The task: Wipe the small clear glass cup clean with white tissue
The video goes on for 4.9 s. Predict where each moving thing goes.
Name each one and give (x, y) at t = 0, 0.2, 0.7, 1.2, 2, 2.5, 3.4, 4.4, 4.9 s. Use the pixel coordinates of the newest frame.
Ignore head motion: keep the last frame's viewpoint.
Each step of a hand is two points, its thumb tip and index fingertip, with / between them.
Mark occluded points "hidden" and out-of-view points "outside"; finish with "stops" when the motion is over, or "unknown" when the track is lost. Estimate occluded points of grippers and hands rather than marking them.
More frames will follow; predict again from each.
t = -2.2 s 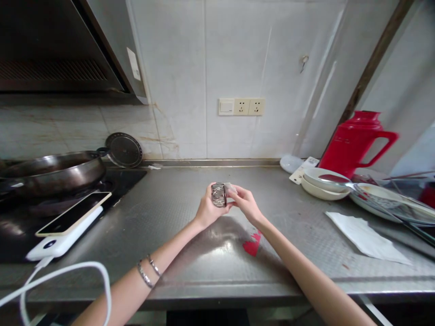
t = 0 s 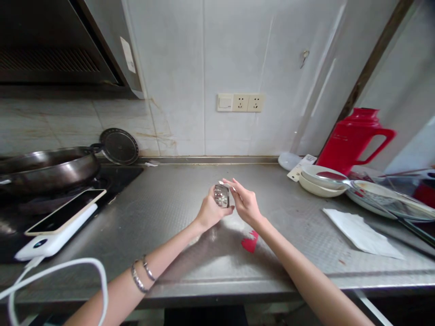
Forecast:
small folded white tissue: (226, 184) (225, 188) (231, 178) (216, 191) (220, 186) (215, 206) (213, 204) (225, 181) (225, 185)
right hand: (232, 190)/(222, 184) (232, 195)/(221, 186) (241, 185)/(232, 177) (225, 199)/(215, 195) (232, 196)/(219, 188) (228, 216)/(212, 208) (229, 212)/(212, 203) (233, 184)/(225, 181) (217, 208)/(221, 181)

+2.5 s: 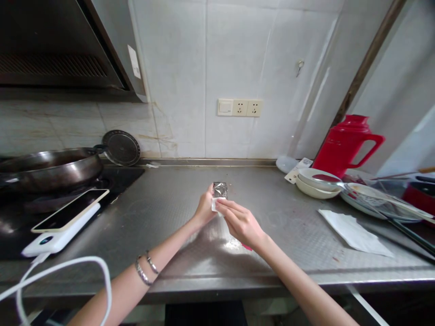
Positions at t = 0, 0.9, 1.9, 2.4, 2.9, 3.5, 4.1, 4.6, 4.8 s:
small folded white tissue: (216, 205) (215, 202) (225, 181) (225, 185) (230, 189) (229, 186) (223, 189) (225, 188) (219, 191)
right hand: (229, 213)/(214, 206) (229, 210)/(214, 201) (233, 184)/(225, 181) (218, 207)/(222, 181) (222, 196)/(219, 188) (233, 186)/(230, 194) (230, 194)/(219, 191) (233, 192)/(223, 186) (227, 200)/(216, 194)

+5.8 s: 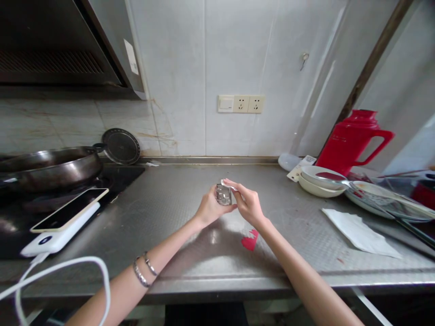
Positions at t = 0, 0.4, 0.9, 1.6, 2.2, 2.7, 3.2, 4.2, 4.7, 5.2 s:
small clear glass cup: (224, 194) (222, 192) (225, 198) (219, 189) (217, 187) (216, 192) (218, 189) (224, 193) (222, 192) (224, 196)
small folded white tissue: (226, 183) (233, 186) (223, 188) (229, 190) (225, 192) (215, 195) (215, 200) (228, 183) (232, 188) (229, 185)
left hand: (237, 206)/(226, 188) (233, 203)/(224, 190) (235, 208)/(228, 195) (229, 199)/(222, 191) (229, 195)/(225, 193) (227, 204)/(225, 192) (224, 202)/(217, 189) (231, 210)/(231, 192) (232, 210)/(223, 182) (232, 213)/(224, 185)
right hand: (234, 190)/(223, 184) (238, 189)/(229, 185) (232, 194)/(221, 188) (235, 192)/(225, 189) (233, 199)/(221, 192) (225, 200)/(210, 193) (224, 202)/(211, 199) (221, 205)/(224, 181) (231, 184)/(224, 188) (233, 185)/(228, 194)

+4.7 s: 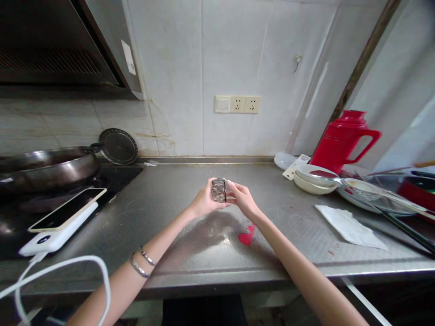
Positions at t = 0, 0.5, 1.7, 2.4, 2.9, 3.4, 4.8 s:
small folded white tissue: (229, 186) (226, 182) (218, 190) (213, 201) (225, 184) (227, 185) (227, 181)
left hand: (229, 207)/(220, 181) (229, 210)/(221, 183) (228, 208)/(222, 186) (223, 199)/(215, 183) (233, 205)/(225, 187) (231, 200)/(229, 194) (230, 209)/(219, 184)
right hand: (228, 182)/(221, 186) (230, 182)/(225, 191) (222, 195)/(212, 188) (219, 205)/(206, 200) (226, 185)/(219, 181) (231, 187)/(222, 183) (229, 179)/(228, 191)

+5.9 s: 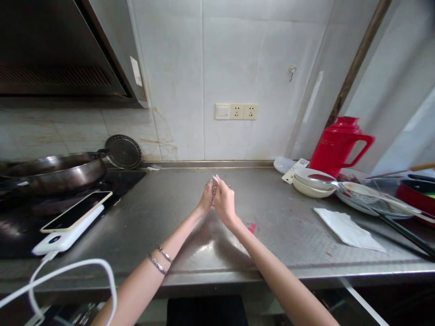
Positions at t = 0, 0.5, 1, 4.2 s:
small clear glass cup: (214, 190) (219, 190) (223, 196) (225, 198)
small folded white tissue: (215, 178) (211, 198) (226, 211) (231, 221)
left hand: (212, 179)/(220, 187) (208, 182)/(224, 194) (218, 184)/(231, 200) (220, 193)/(224, 205)
right hand: (217, 185)/(212, 177) (218, 204)/(205, 195) (234, 215)/(220, 209) (239, 225)/(227, 222)

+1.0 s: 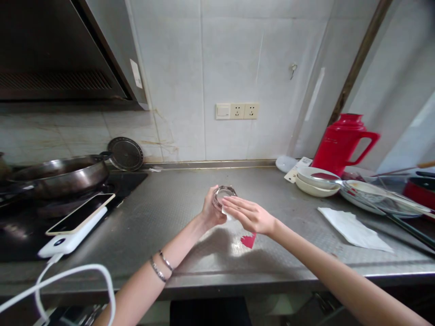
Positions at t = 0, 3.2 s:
small folded white tissue: (228, 213) (233, 223)
left hand: (219, 186)/(233, 201) (222, 194)/(226, 206)
right hand: (236, 217)/(222, 210) (241, 227)/(229, 224)

